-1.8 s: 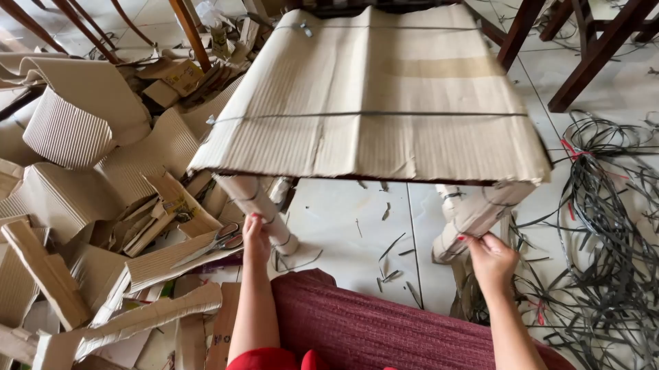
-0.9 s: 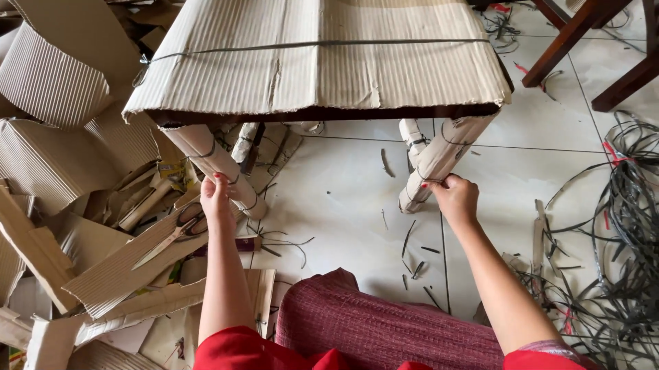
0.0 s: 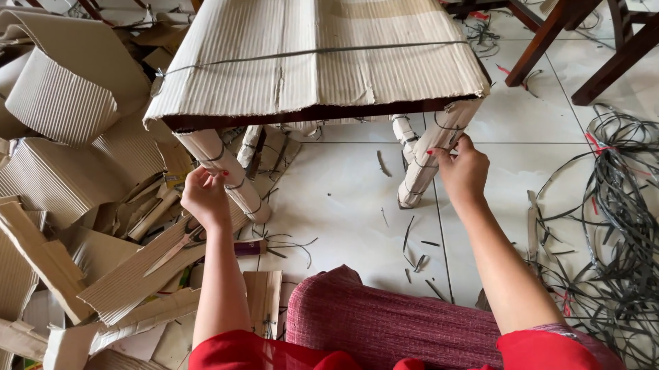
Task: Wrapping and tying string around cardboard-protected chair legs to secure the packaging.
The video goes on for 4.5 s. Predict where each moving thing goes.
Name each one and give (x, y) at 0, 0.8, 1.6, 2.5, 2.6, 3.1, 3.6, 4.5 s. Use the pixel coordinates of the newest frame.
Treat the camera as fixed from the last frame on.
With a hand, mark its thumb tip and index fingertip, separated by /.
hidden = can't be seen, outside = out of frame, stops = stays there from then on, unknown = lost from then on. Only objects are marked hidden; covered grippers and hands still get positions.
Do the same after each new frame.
chair wrapped in pale corrugated cardboard: (319, 82) (318, 71) (311, 55) (299, 38) (295, 39) (300, 11) stops
left hand: (225, 171)/(207, 164) (228, 155)/(208, 155) (228, 131)/(210, 130) (227, 98)/(216, 98) (220, 100)/(218, 91) (328, 220)/(304, 198) (380, 263)/(372, 253) (378, 267)/(369, 257)
right hand: (432, 150)/(456, 140) (429, 133)/(451, 129) (420, 107)/(439, 102) (406, 72)/(424, 68) (404, 69)/(419, 59) (482, 236)/(492, 211) (475, 291)/(482, 269) (467, 299)/(468, 277)

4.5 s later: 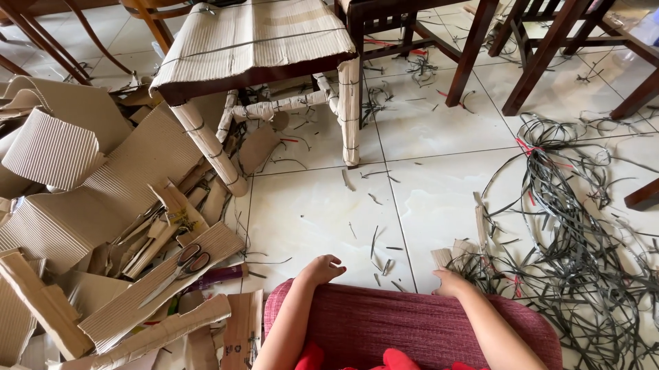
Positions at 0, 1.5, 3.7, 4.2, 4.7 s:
dark wooden chair with printed cardboard and red string: (643, 190) (643, 190) outside outside outside
left hand: (344, 270)/(338, 263) (343, 256)/(345, 243) (531, 302)/(537, 294) (544, 314)/(550, 307) (625, 217)/(617, 190)
right hand: (432, 293)/(432, 273) (444, 255)/(455, 237) outside outside (636, 208)/(655, 202)

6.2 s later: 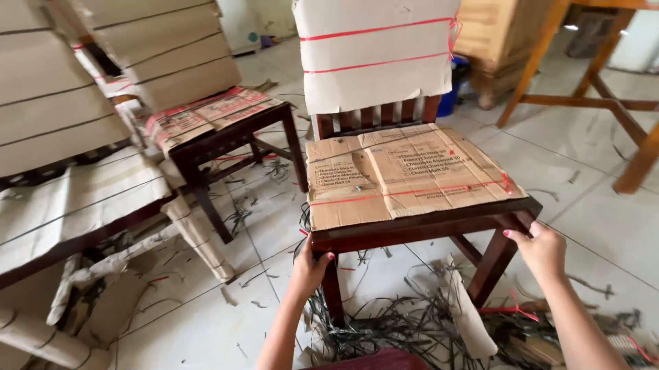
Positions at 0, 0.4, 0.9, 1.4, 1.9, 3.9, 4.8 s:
dark wooden chair with printed cardboard and red string: (407, 185) (349, 186) (309, 187) (295, 178) stops
left hand: (330, 254)/(320, 230) (277, 265)/(260, 242) (240, 269)/(221, 254) (226, 256)/(212, 251) (224, 287)/(197, 273) (225, 364)/(214, 353) outside
right hand: (505, 230)/(530, 239) (444, 222)/(469, 229) (401, 211)/(415, 206) (383, 202)/(396, 199) (330, 272)/(343, 245) (312, 329)/(315, 307) outside/(207, 344)

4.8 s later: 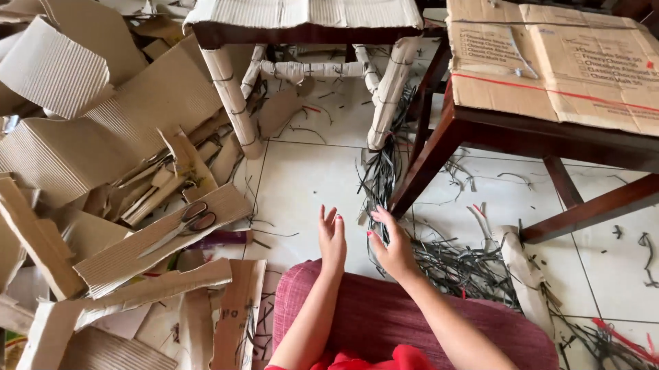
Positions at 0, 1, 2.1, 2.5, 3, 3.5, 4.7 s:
scissors: (182, 227) (182, 227) (198, 230) (272, 232) (471, 250) (461, 276) (449, 247)
bundle of black strings: (396, 211) (396, 211) (396, 211) (396, 211) (396, 211) (396, 211) (384, 232)
left hand: (339, 218)/(321, 206) (313, 205)/(307, 196) (213, 222)/(213, 205) (297, 236)/(301, 210) (437, 305)/(462, 274) (391, 289)/(385, 284) (389, 269)/(389, 257)
right hand: (370, 232)/(377, 207) (337, 223)/(332, 215) (272, 262)/(266, 248) (300, 255)/(303, 242) (487, 283)/(493, 266) (467, 288)/(471, 274) (454, 271)/(459, 260)

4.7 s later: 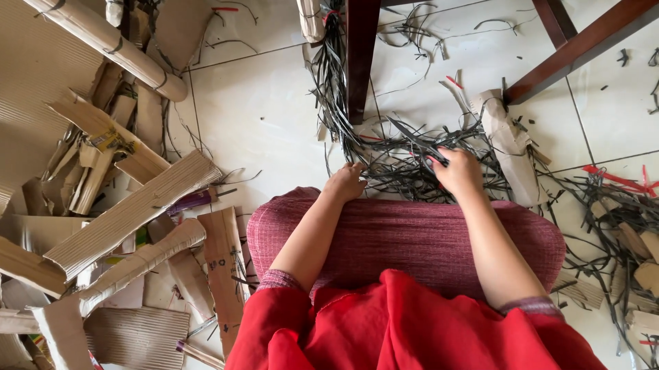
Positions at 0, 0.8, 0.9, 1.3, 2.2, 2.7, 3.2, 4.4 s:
scissors: (422, 144) (402, 164) (394, 167) (394, 157) (276, 164) (284, 172) (290, 178) (290, 178)
corrugated cardboard strip: (134, 214) (134, 214) (134, 214) (134, 214) (134, 214) (134, 214) (134, 214) (104, 207)
bundle of black strings: (355, 144) (342, 136) (343, 137) (342, 125) (340, 120) stops
left hand: (366, 184)/(364, 170) (364, 189)/(354, 184) (362, 186)/(351, 181) (365, 178)/(356, 163) (256, 165)/(271, 144) (261, 164)/(245, 155) (211, 191)/(188, 185) (164, 209)/(142, 209)
right hand: (431, 169)/(437, 155) (418, 183)/(419, 168) (413, 184)/(412, 167) (415, 176)/(418, 158) (286, 187)/(286, 177) (313, 177)/(315, 176) (258, 206)/(249, 197) (240, 230)/(230, 227)

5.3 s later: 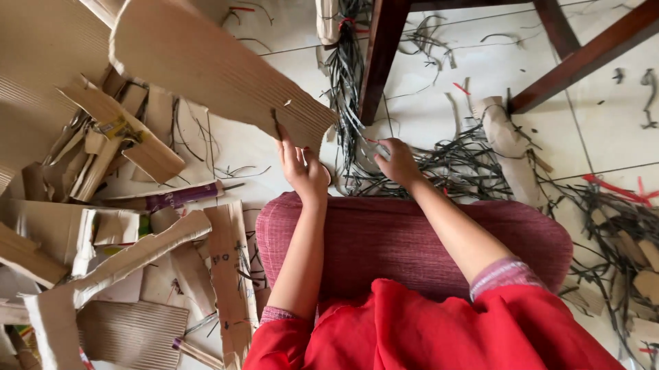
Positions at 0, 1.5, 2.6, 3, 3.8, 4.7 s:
corrugated cardboard strip: (221, 72) (308, 51) (377, 64) stops
bundle of black strings: (358, 144) (353, 160) (322, 126) stops
left hand: (309, 148)/(283, 125) (334, 143)/(320, 110) (365, 142)/(356, 94) (366, 142)/(345, 101) (349, 172)/(296, 143) (292, 214)/(293, 211)
right hand: (376, 154)/(379, 140) (376, 176)/(378, 169) (392, 93)/(413, 67) (390, 143)/(410, 122) (379, 179)/(395, 154) (357, 154)/(353, 149)

